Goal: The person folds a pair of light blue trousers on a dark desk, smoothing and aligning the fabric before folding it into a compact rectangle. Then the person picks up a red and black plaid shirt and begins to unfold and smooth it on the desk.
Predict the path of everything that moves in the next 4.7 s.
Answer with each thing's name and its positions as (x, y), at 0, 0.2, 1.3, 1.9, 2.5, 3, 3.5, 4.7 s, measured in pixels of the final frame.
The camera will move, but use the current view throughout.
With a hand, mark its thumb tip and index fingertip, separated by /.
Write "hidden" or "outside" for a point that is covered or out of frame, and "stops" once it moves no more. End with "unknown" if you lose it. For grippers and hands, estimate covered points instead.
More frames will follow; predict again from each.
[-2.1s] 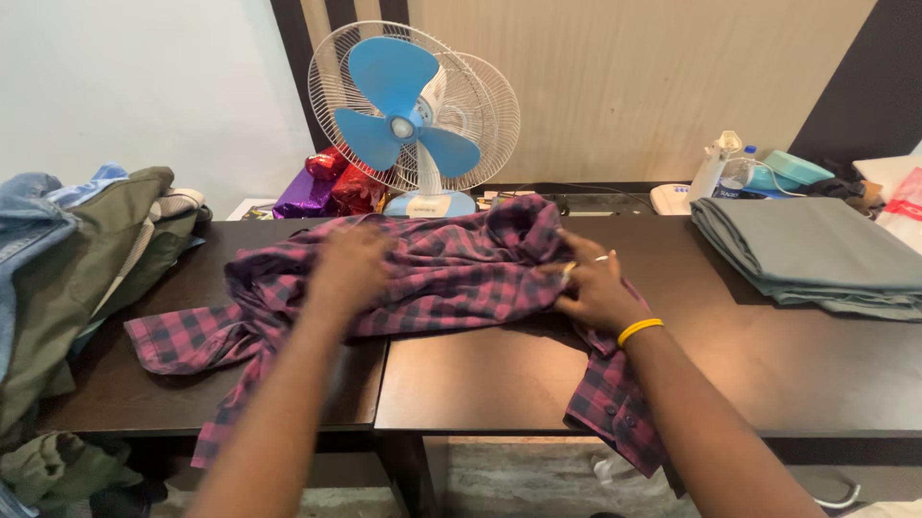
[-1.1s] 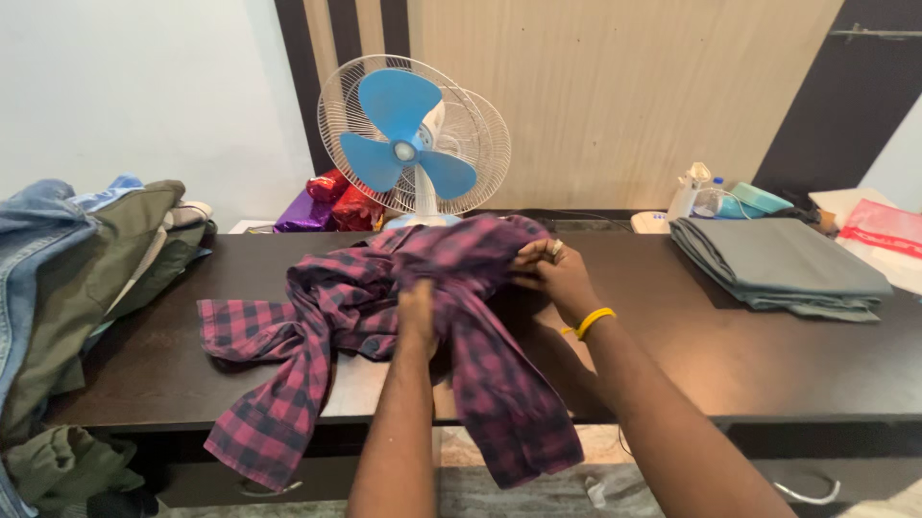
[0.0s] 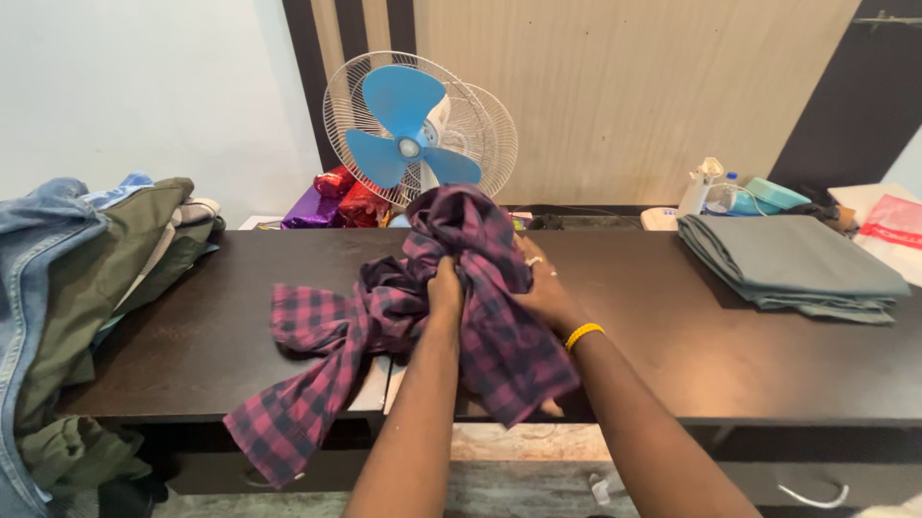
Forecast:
red and black plaid shirt: (439, 281) (486, 273) (472, 286) (461, 282) (475, 295) (478, 283) (470, 281) (472, 300)
left hand: (451, 253)/(462, 261) (468, 242)/(480, 246) (486, 347)/(447, 315) (331, 319)/(354, 305) (315, 288)/(321, 268) (476, 334)/(465, 311) (468, 308)/(473, 312) (431, 322)/(424, 310)
right hand: (496, 289)/(511, 239) (552, 264)/(541, 255) (484, 340)/(505, 298) (537, 322)/(539, 294) (601, 275)/(602, 270) (519, 338)/(521, 294) (586, 275)/(577, 272) (595, 285)/(564, 280)

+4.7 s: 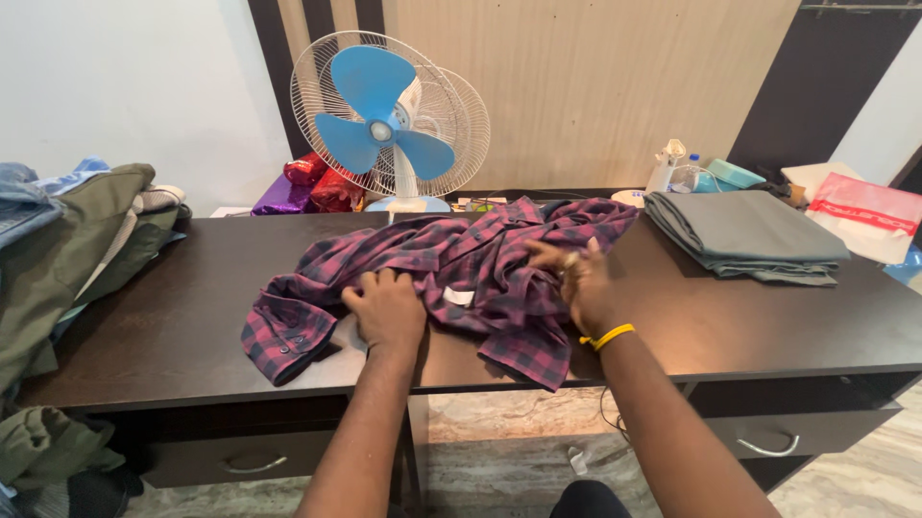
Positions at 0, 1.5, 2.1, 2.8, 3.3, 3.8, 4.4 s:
red and black plaid shirt: (454, 269) (464, 272) (459, 266) (456, 274) (413, 277) (415, 280) (441, 276)
left hand: (414, 293)/(406, 281) (462, 274)/(487, 278) (516, 320)/(505, 309) (503, 318)/(490, 269) (438, 318)/(377, 274) (389, 305)/(402, 287) (444, 310)/(427, 285)
right hand: (573, 251)/(543, 248) (551, 285)/(560, 241) (560, 249)/(548, 255) (554, 271)/(592, 237) (525, 280)/(508, 243) (575, 238)/(571, 218) (564, 249)/(572, 261)

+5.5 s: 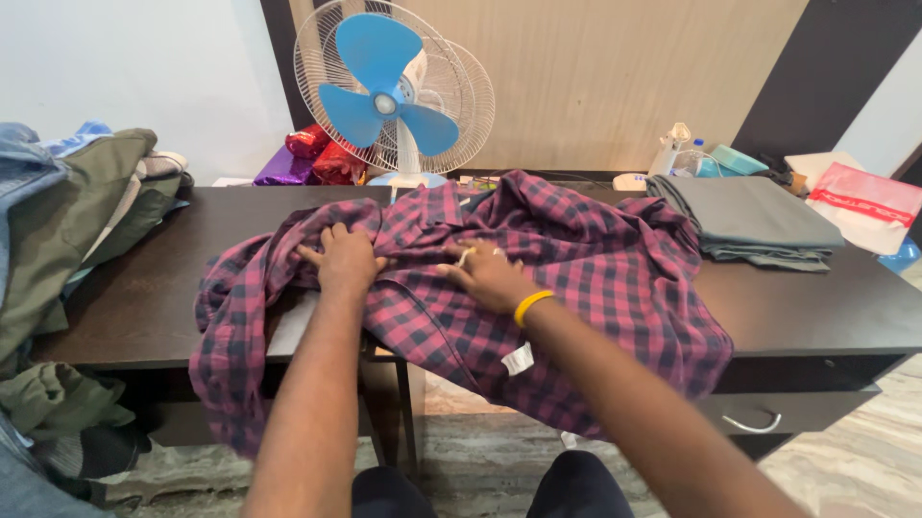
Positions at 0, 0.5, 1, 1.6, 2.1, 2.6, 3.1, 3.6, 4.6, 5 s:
red and black plaid shirt: (468, 288) (474, 266) (472, 262) (496, 263) (482, 277) (477, 292) (488, 286) (485, 293) (478, 279) (484, 290)
left hand: (387, 264)/(359, 234) (233, 257)/(220, 233) (219, 219)/(221, 219) (392, 232)/(401, 208) (469, 328)/(453, 338) (396, 262)/(386, 251) (326, 267)/(308, 249) (388, 307)/(378, 264) (453, 339)/(457, 322) (399, 235)/(412, 246)
right hand: (438, 273)/(443, 247) (515, 256)/(526, 228) (431, 248)/(430, 227) (423, 263)/(429, 230) (459, 236)/(477, 224) (413, 226)/(433, 219) (496, 201)/(490, 199) (420, 268)/(406, 242) (460, 220)/(448, 198) (481, 220)/(465, 195)

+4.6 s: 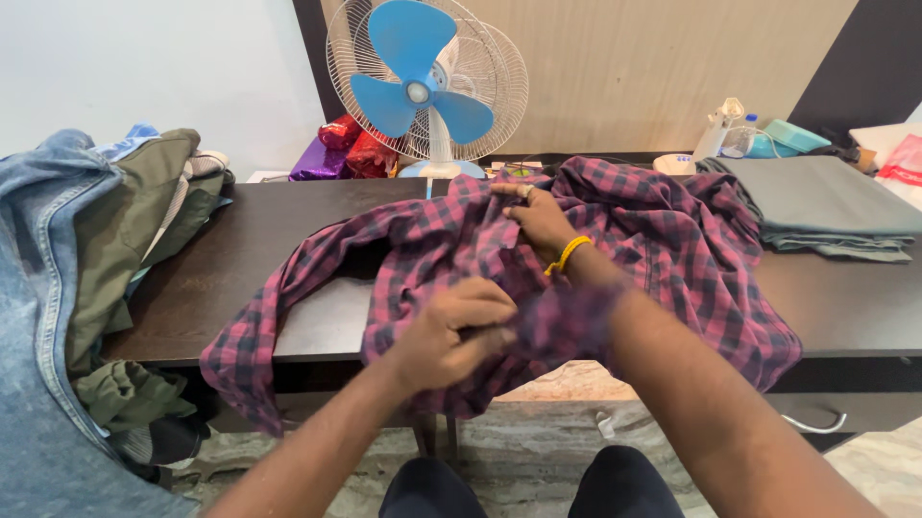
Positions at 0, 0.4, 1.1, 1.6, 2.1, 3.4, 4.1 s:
left hand: (507, 339)/(511, 321) (445, 230)/(458, 240) (348, 226)/(332, 234) (507, 186)/(476, 166) (499, 198)/(479, 198) (417, 156)/(407, 135) (415, 136)/(416, 138)
right hand: (503, 212)/(490, 189) (524, 211)/(507, 185) (508, 204)/(509, 176) (545, 165)/(550, 151) (542, 194)/(559, 179) (592, 152)/(597, 145) (627, 140)/(643, 134)

